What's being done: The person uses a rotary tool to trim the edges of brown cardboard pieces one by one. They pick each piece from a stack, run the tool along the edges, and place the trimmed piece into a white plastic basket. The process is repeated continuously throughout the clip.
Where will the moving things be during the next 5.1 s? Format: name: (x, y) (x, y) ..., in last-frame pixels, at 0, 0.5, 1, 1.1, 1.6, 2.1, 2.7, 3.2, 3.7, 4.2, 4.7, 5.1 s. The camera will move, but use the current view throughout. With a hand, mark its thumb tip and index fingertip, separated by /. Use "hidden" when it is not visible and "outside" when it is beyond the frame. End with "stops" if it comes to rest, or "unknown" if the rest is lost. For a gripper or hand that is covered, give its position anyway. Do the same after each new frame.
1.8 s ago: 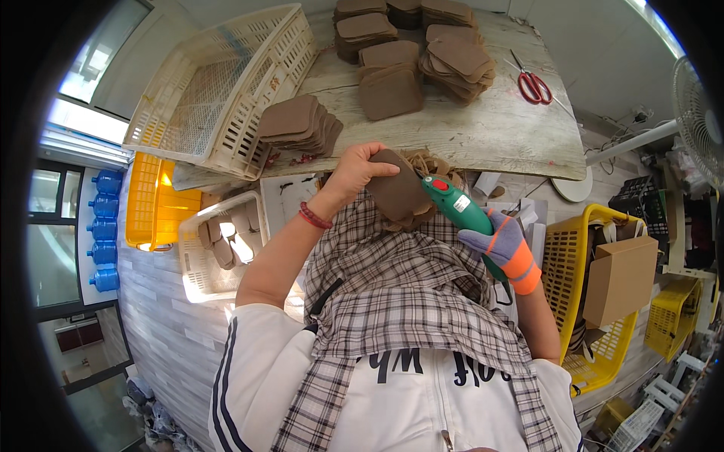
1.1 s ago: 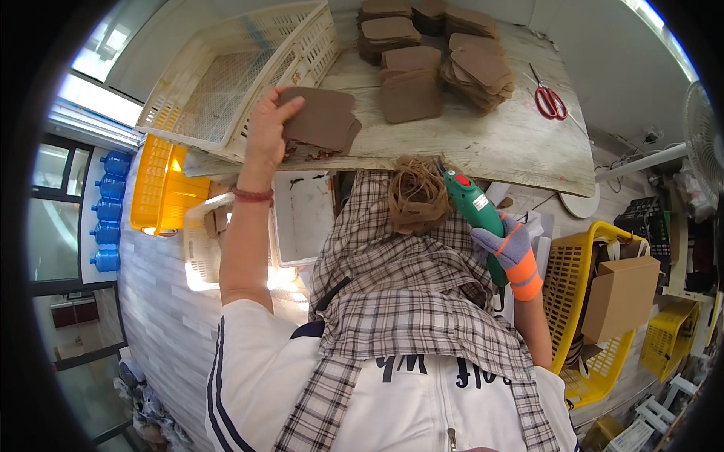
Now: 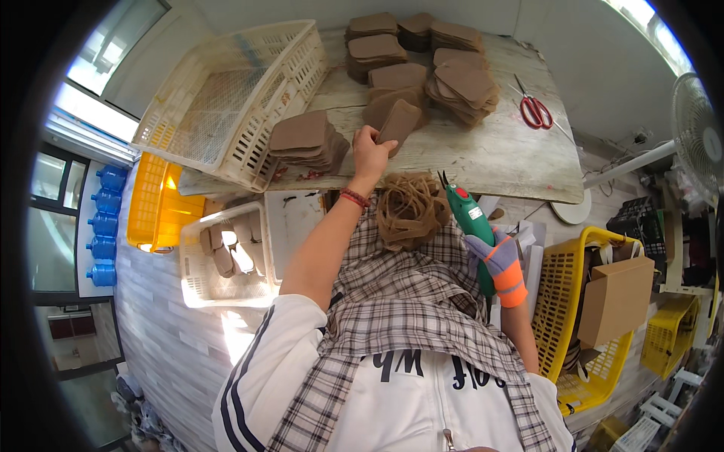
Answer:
green electric cutter: (472, 221) (481, 206) (489, 202) (492, 199) (504, 210) (487, 218) (476, 228) (462, 229) (464, 220) (477, 225) stops
brown cardboard piece: (398, 124) (417, 123) (437, 142) (443, 148) (441, 161) (432, 195) (401, 186) (406, 213) (344, 162) (297, 128) stops
brown cardboard piece: hidden (396, 119) (396, 119) (396, 119) (396, 119) (396, 119) (396, 119) (396, 119) (396, 119) (396, 119) (408, 124) (412, 125)
left hand: (394, 144)/(378, 135) (426, 137)/(418, 125) (442, 157)/(436, 145) (447, 164)/(442, 151) (433, 178)/(437, 159) (420, 204)/(432, 184) (393, 175)/(393, 164) (408, 200)/(412, 189) (335, 148)/(336, 128) (368, 121)/(369, 95) (390, 140)/(378, 126) (409, 138)/(403, 128)
right hand: (468, 238)/(474, 235) (472, 222)/(478, 216) (480, 217)/(484, 213) (484, 213)/(488, 214) (496, 229)/(503, 222) (482, 239)/(487, 225) (473, 249)/(478, 237) (461, 251)/(470, 237) (460, 239)/(466, 227) (471, 240)/(478, 233) (471, 244)/(478, 240) (471, 237)/(477, 234)

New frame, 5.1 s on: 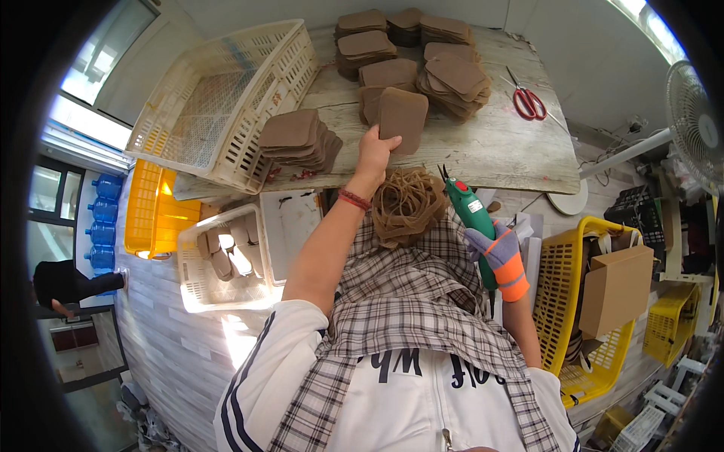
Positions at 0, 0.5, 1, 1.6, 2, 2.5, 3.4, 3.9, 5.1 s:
green electric cutter: (473, 217) (479, 202) (486, 197) (498, 207) (483, 220) (472, 223) (445, 219) (469, 222) (479, 202)
brown cardboard piece: (402, 120) (412, 118) (433, 137) (433, 162) (421, 190) (398, 195) (401, 221) (291, 122) (290, 122)
left hand: (401, 134)/(395, 124) (417, 135)/(411, 122) (435, 155)/(433, 141) (420, 176)/(426, 159) (408, 198)/(421, 180) (384, 187)/(391, 176) (397, 204)/(405, 184) (270, 113)/(263, 96) (418, 132)/(412, 118)
right hand: (468, 232)/(473, 228) (472, 217)/(477, 214) (479, 210)/(483, 212) (492, 226)/(499, 220) (477, 241)/(485, 229) (468, 245)/(476, 235) (447, 241)/(452, 227) (466, 240)/(472, 231) (471, 218)/(477, 211)

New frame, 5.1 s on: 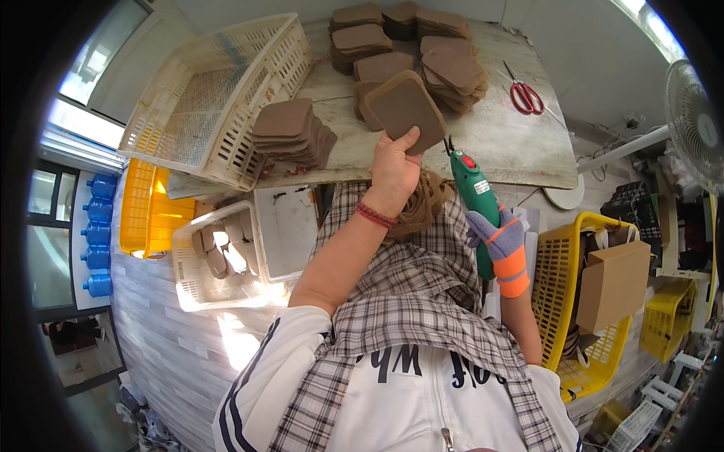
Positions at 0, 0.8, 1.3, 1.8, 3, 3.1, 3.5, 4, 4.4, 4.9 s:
green electric cutter: (477, 198) (494, 191) (489, 219) (472, 216) (440, 219) (442, 217) (466, 214) stops
brown cardboard piece: (405, 113) (438, 156) (418, 174) (411, 202) (397, 221) (395, 222) (283, 116) (289, 126) hidden hidden
stack of brown cardboard pieces: (294, 138) (294, 138) (294, 138) (294, 138) (294, 138) (294, 138) (294, 138) (294, 140) (308, 138) (335, 137)
left hand: (415, 127)/(408, 112) (440, 174)/(441, 155) (405, 188)/(416, 165) (401, 209)/(417, 190) (394, 207)/(406, 170) (390, 203)/(401, 164) (269, 111)/(266, 90) (272, 144)/(295, 103) (294, 156)/(297, 120) (334, 152)/(331, 104)
right hand: (469, 215)/(475, 207) (484, 209)/(490, 203) (484, 242)/(493, 228) (468, 237)/(475, 225) (444, 242)/(449, 228) (445, 240)/(448, 226) (463, 233)/(468, 224) stops

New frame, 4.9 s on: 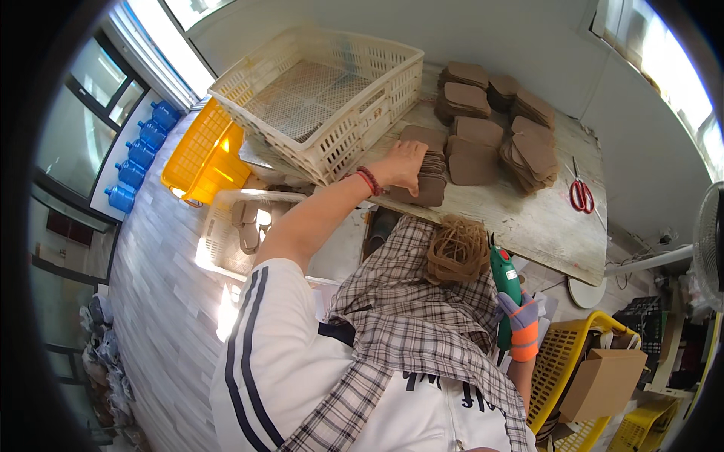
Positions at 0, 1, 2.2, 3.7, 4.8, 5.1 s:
green electric cutter: (506, 282) (519, 282) (521, 277) (510, 271) (524, 260) (531, 257)
stack of brown cardboard pieces: (423, 175) (335, 94) (340, 113) hidden hidden hidden
brown cardboard piece: (472, 163) (472, 163) (472, 163) (474, 177) (498, 190) (501, 208)
left hand: (414, 187)/(427, 145) (330, 105)/(343, 75) (350, 123)/(361, 113) (467, 187)/(460, 173) (495, 204)/(496, 191) (495, 221)/(497, 207)
right hand: (501, 295)/(505, 292) (515, 289)/(517, 289) (517, 286)/(519, 288) (502, 281)/(507, 279) (514, 271)/(518, 269) (521, 267)/(525, 266)

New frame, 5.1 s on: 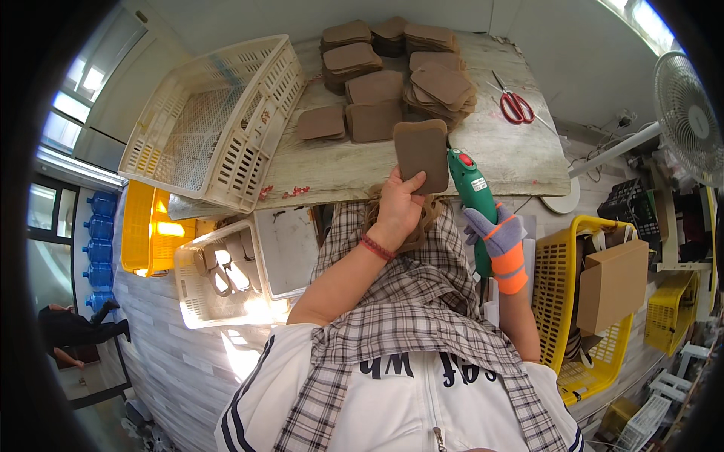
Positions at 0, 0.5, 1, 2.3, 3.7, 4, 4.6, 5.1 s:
green electric cutter: (475, 195) (483, 219) (468, 218) (435, 226) (465, 226) stops
thin stack of brown cardboard pieces: (321, 123) (321, 123) (321, 123) (321, 123) (319, 131) (304, 155) stops
brown cardboard piece: (422, 156) (413, 170) (412, 200) (392, 232) (290, 157) hidden hidden hidden
brown cardboard piece: (373, 121) (373, 121) (373, 121) (373, 121) (373, 121) (374, 117) (388, 155) (392, 157)
left hand: (421, 172)/(419, 156) (400, 183)/(406, 166) (399, 205)/(407, 188) (391, 215)/(400, 180) (342, 126)/(336, 113) (400, 133)/(386, 115) (379, 167)/(361, 154) (386, 167)/(373, 146)
right hand: (466, 211)/(473, 207) (478, 238)/(484, 226) (464, 240)/(471, 224) (438, 248)/(442, 234) (461, 243)/(468, 238) (466, 246)/(472, 243) (462, 247)/(468, 242) (459, 244)/(467, 239)

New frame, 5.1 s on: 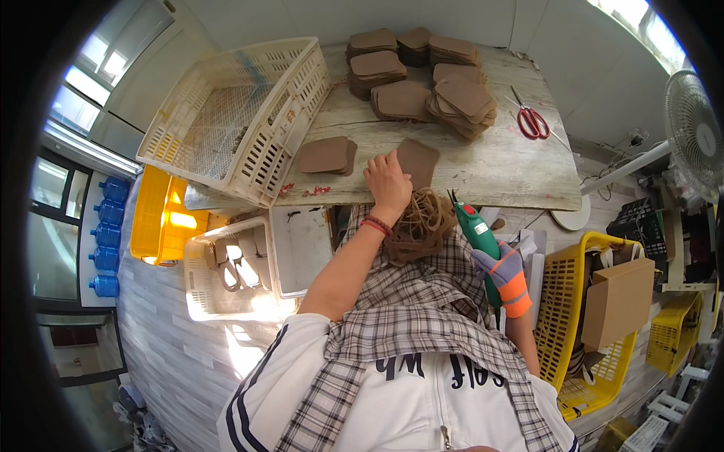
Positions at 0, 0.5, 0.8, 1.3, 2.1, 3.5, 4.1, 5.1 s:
green electric cutter: (478, 238) (477, 226) (477, 218) (483, 215) (495, 229) (460, 250) (449, 249) (472, 250)
brown cardboard piece: (416, 163) (403, 145) (409, 139) (425, 148) (426, 182) (387, 218) (400, 242) (319, 151)
left hand: (406, 174)/(394, 152) (405, 154)/(396, 149) (410, 151)/(404, 139) (428, 163)/(421, 147) (419, 195)/(422, 177) (383, 207)/(384, 196) (398, 232)/(411, 186) (401, 160)/(425, 155)
right hand: (474, 252)/(481, 248) (471, 242)/(478, 234) (470, 233)/(477, 226) (475, 233)/(482, 227) (490, 247)/(496, 238) (460, 272)/(465, 259) (449, 270)/(454, 255) (470, 269)/(477, 258)

